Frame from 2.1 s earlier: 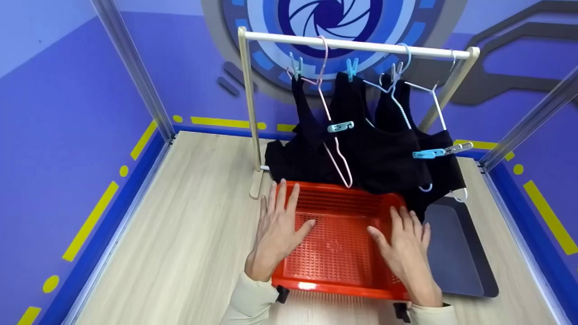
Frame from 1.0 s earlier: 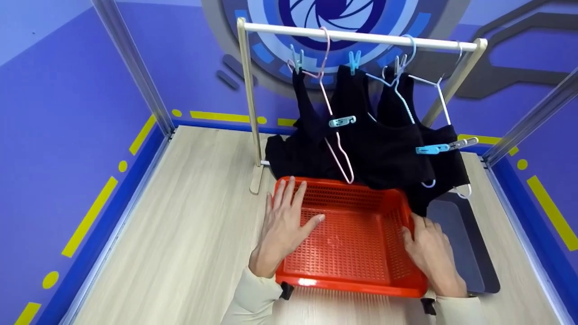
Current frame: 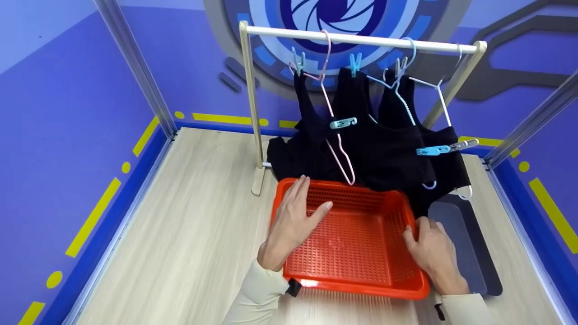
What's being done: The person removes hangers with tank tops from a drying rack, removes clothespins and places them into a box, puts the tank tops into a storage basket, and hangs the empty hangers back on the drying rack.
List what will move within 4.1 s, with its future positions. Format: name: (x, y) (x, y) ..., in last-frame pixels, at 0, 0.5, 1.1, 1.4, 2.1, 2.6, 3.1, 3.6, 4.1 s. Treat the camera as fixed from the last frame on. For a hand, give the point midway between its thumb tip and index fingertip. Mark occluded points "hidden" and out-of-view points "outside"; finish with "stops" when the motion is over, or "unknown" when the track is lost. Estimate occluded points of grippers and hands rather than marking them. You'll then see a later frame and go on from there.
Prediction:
pink hanger: (327, 102) (327, 102) (327, 102) (326, 103) (312, 102) (308, 102) (304, 97) stops
pale turquoise clothespin: (298, 62) (298, 62) (298, 62) (298, 63) (301, 63) (315, 65) (320, 67) (331, 64) (329, 65)
pale turquoise clothespin: (343, 123) (343, 123) (343, 123) (341, 124) (319, 125) (300, 122) (288, 119) (286, 119) (280, 116)
left hand: (322, 193) (339, 177) (345, 163) (344, 163) (318, 167) (299, 155) (290, 146) (288, 146) (280, 145)

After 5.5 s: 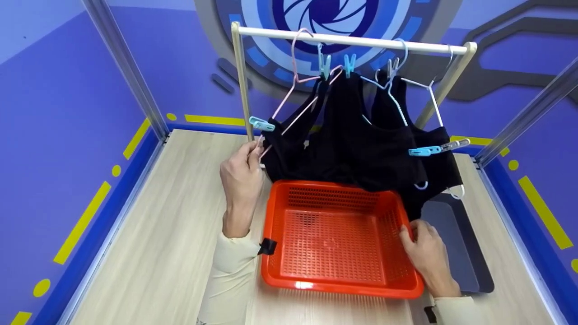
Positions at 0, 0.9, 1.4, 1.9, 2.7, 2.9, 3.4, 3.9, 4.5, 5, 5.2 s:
pink hanger: (298, 95) (295, 108) (293, 124) (298, 138) (292, 161) (297, 168) (308, 192) (332, 201) (345, 204) stops
black tank top: (295, 152) (302, 154) (305, 157) (310, 162) (308, 165) (309, 167) (309, 173) (314, 179) (318, 181) stops
pale turquoise clothespin: (324, 64) (326, 77) (330, 95) (342, 111) (348, 140) (353, 150) (365, 184) (383, 198) (392, 203) stops
pale turquoise clothespin: (262, 125) (254, 144) (248, 159) (250, 167) (242, 183) (245, 187) (253, 199) (273, 202) (289, 202) stops
left hand: (263, 149) (257, 166) (255, 181) (257, 189) (249, 203) (251, 206) (257, 211) (273, 214) (286, 213) (288, 215) (289, 217)

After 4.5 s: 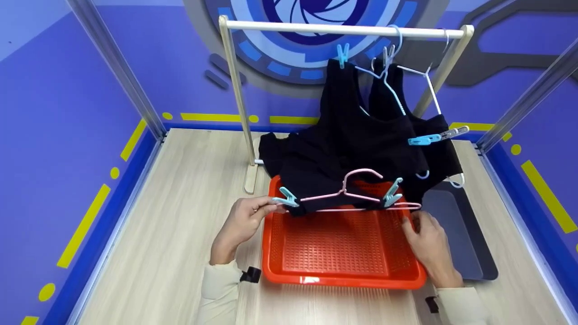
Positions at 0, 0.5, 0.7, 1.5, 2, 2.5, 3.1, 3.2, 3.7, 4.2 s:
right hand: (410, 221) (410, 222) (410, 222) (409, 221) (414, 219) (405, 202) (396, 199) (393, 199) (389, 202) (388, 205)

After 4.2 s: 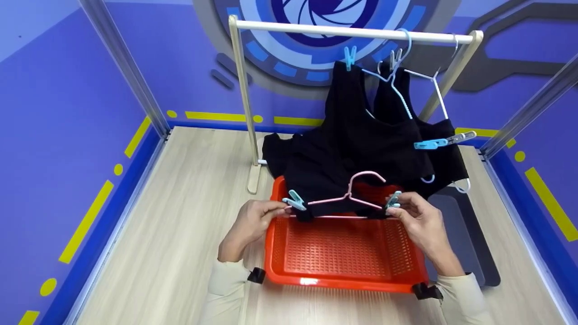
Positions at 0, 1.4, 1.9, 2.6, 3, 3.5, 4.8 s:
pale turquoise clothespin: (394, 201) (399, 205) (401, 198) (412, 201) (427, 202) (438, 208) (440, 222)
right hand: (392, 209) (399, 209) (398, 207) (408, 209) (423, 210) (434, 216) (437, 228)

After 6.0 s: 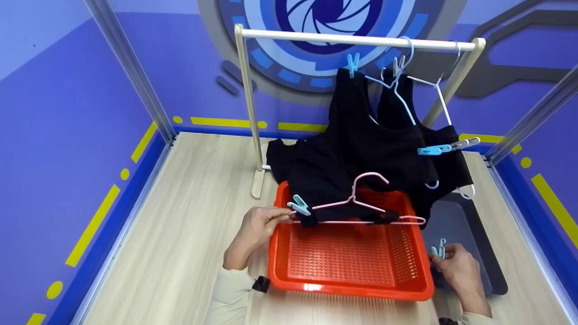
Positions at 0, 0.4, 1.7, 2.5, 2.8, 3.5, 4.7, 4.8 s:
pale turquoise clothespin: (439, 250) (438, 255) hidden (433, 257) (431, 261) stops

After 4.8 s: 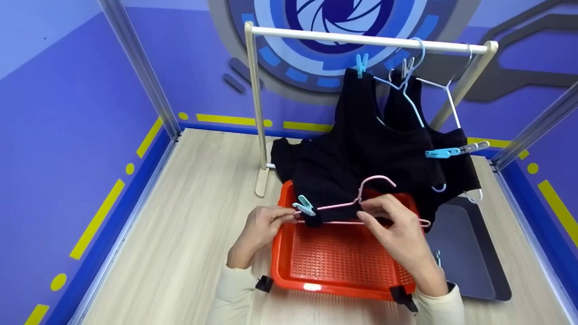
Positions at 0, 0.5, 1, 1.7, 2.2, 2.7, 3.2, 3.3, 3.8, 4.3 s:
right hand: (363, 215) (341, 212) (322, 209) (304, 210) (300, 209) (301, 209) stops

